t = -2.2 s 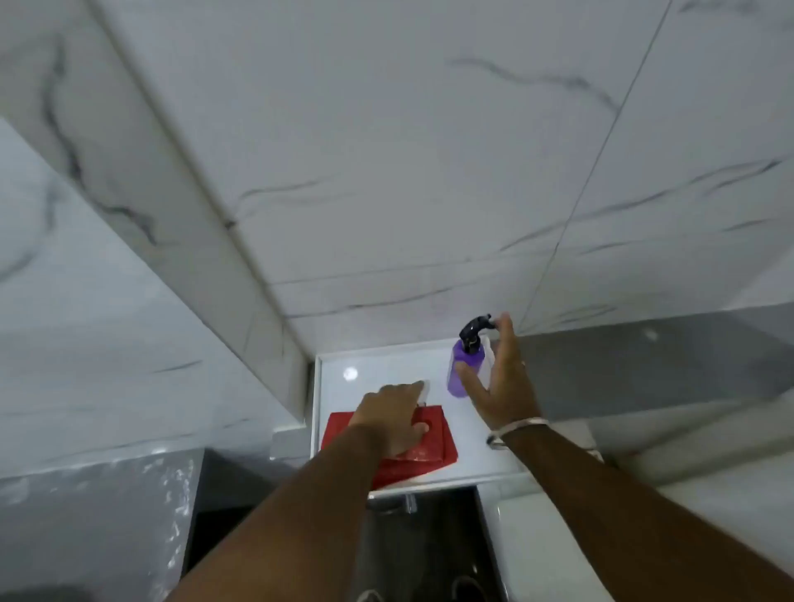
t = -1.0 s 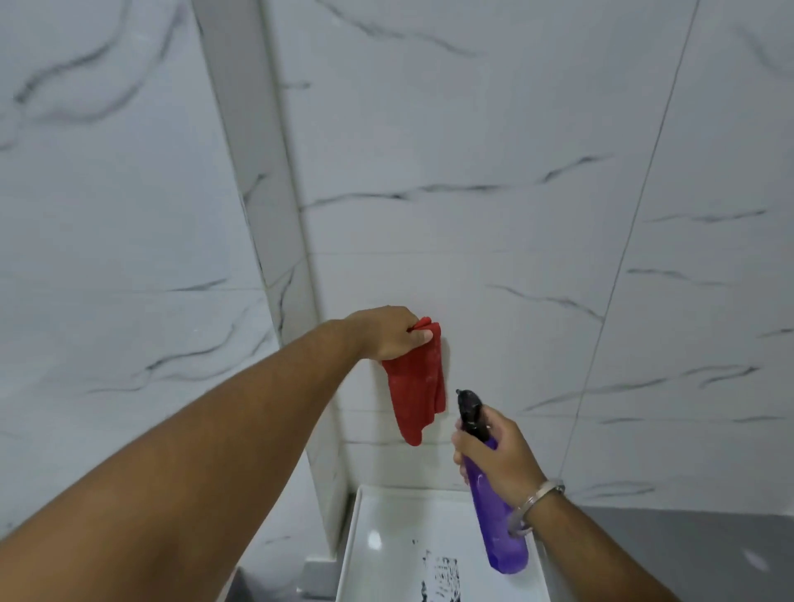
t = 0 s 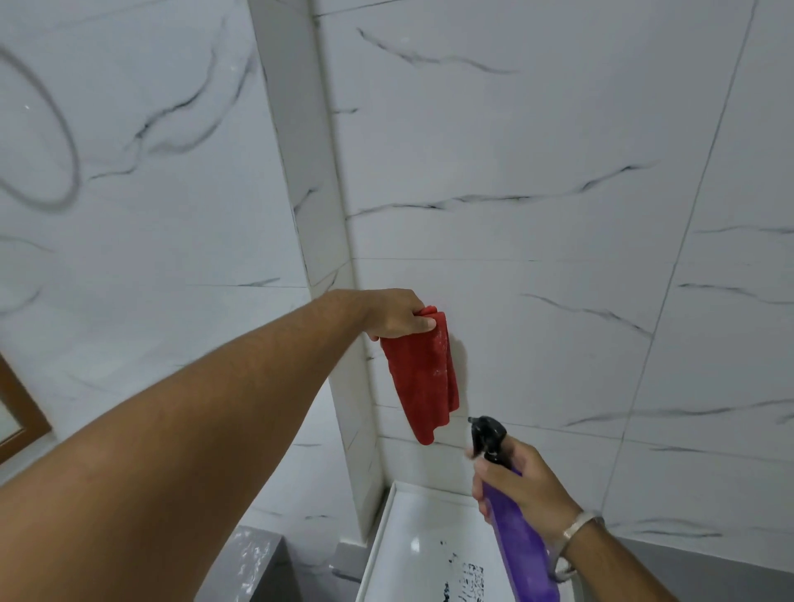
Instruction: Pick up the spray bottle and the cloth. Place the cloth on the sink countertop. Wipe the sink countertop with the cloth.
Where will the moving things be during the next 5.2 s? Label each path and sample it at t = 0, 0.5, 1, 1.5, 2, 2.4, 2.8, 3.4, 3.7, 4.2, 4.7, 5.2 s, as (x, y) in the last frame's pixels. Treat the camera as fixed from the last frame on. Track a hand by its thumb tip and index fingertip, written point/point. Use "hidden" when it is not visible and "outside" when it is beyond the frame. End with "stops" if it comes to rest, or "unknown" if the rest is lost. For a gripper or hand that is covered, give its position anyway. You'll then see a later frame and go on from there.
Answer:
red cloth: (422, 372) (418, 386) (383, 405) (302, 456) (211, 529) (100, 570) (129, 575) (151, 529) (203, 548) (225, 549) (142, 520) (198, 543)
purple spray bottle: (515, 524) (502, 489) (480, 518) (457, 529) (457, 529) hidden hidden hidden hidden hidden hidden hidden
left hand: (433, 321)/(412, 335) (427, 332)/(406, 349) (387, 354)/(364, 371) (316, 406)/(289, 417) (202, 488)/(205, 481) (42, 526)/(55, 507) (61, 554)/(84, 529) (68, 555)/(91, 516) (63, 554)/(90, 514) (60, 553)/(90, 515) (65, 548)/(85, 505) (55, 547)/(85, 508)
right hand: (470, 464)/(470, 461) (454, 426)/(451, 427) (468, 475)/(468, 465) (465, 533)/(522, 502) (212, 530)/(231, 489) (119, 564)/(123, 553) (136, 596)/(132, 558) (129, 535)/(135, 512) (176, 560)/(180, 535) (202, 562)/(200, 542) (125, 542)/(123, 515) (174, 558)/(171, 534)

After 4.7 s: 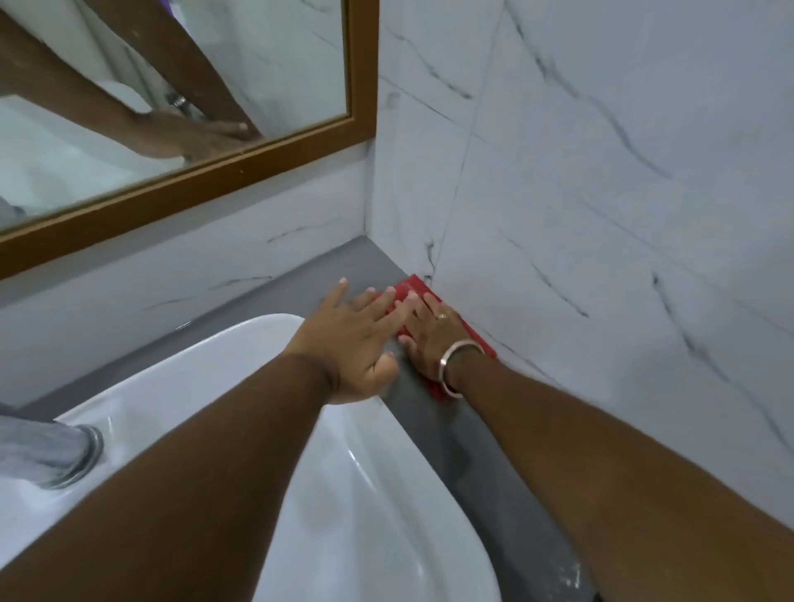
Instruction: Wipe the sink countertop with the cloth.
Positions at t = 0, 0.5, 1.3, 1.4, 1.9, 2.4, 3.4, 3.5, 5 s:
red cloth: (437, 333) (508, 421) (534, 561) (565, 507) (584, 497) (571, 516) outside outside outside
left hand: (392, 351)/(412, 293) (390, 350)/(411, 297) (417, 367)/(415, 308) (429, 397)/(431, 339) (493, 555)/(463, 478) outside outside outside outside
right hand: (415, 348)/(415, 310) (475, 418)/(468, 375) outside/(503, 550) (563, 535)/(544, 474) (566, 520)/(554, 463) (542, 564)/(531, 492) outside outside outside

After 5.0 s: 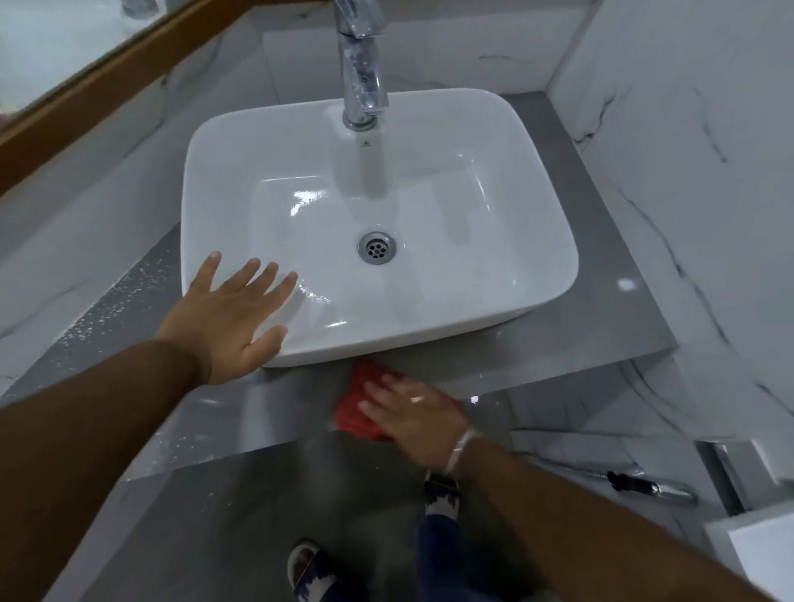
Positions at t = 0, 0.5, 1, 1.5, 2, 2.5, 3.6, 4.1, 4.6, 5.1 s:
red cloth: (385, 405) (482, 362) (603, 337) (345, 398) (247, 406) (130, 409) (197, 274) (21, 470) (171, 265) (136, 306)
left hand: (282, 324)/(289, 273) (282, 323)/(287, 282) (264, 335)/(280, 290) (282, 321)/(286, 267) outside outside outside outside outside outside
right hand: (415, 419)/(391, 391) (479, 362)/(467, 330) (606, 325)/(596, 291) (340, 441)/(328, 403) (222, 412)/(217, 366) (107, 421)/(91, 381) (173, 271)/(209, 247) (26, 501)/outside (140, 278)/(166, 242) (105, 312)/(114, 269)

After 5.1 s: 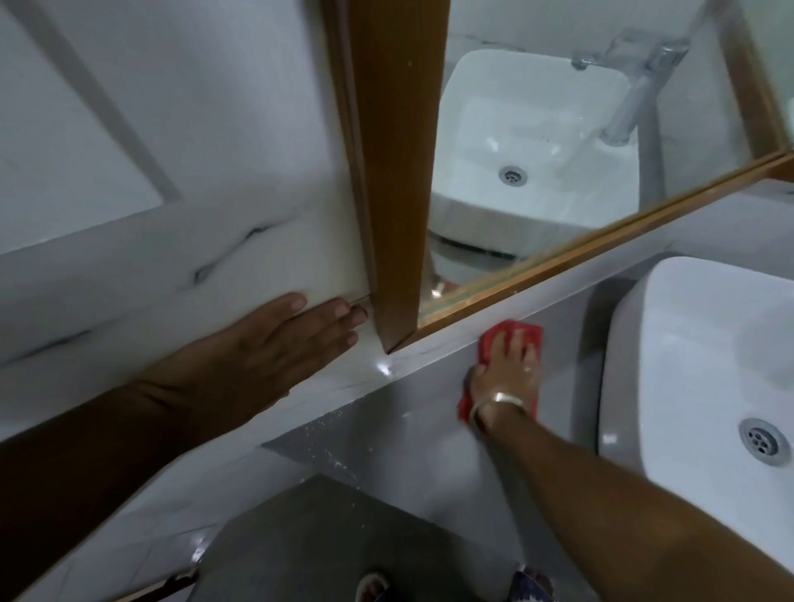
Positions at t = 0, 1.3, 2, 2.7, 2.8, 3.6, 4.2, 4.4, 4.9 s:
red cloth: (504, 367) (450, 409) (485, 390) (511, 450) (475, 492) (505, 512) (643, 570) (579, 541) (535, 521)
left hand: (299, 375)/(352, 316) (299, 356)/(357, 313) (298, 362)/(361, 321) (302, 378)/(363, 328) (300, 381)/(360, 327) (297, 388)/(355, 326) (302, 389)/(354, 323) (301, 386)/(351, 319) (302, 371)/(353, 311)
right hand: (479, 360)/(499, 327) (439, 426)/(406, 381) (468, 398)/(470, 352) (473, 461)/(473, 412) (457, 522)/(440, 471) (503, 556)/(488, 486) (612, 577)/(643, 535) (556, 550)/(563, 490) (536, 547)/(515, 487)

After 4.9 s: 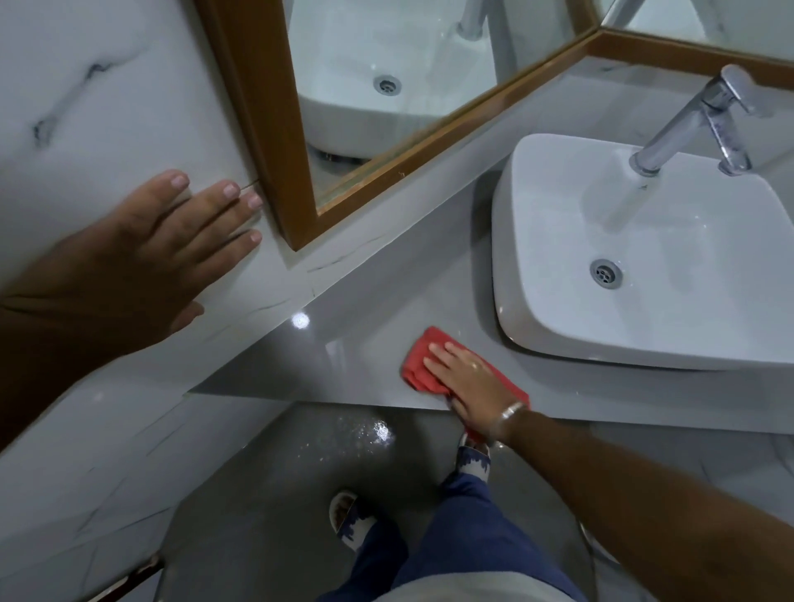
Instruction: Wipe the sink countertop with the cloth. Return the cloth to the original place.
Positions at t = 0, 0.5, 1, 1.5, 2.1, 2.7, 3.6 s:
red cloth: (457, 379) (605, 426) (502, 390) (251, 384) (376, 437) outside outside
left hand: (207, 288)/(244, 210) (208, 295)/(246, 219) (213, 303)/(256, 217) (209, 285)/(252, 226) (256, 348)/(300, 260) outside outside
right hand: (461, 398)/(437, 358) (618, 441)/(626, 403) (483, 408)/(477, 361) (259, 410)/(204, 406) (345, 408)/(334, 383) outside/(748, 463) outside

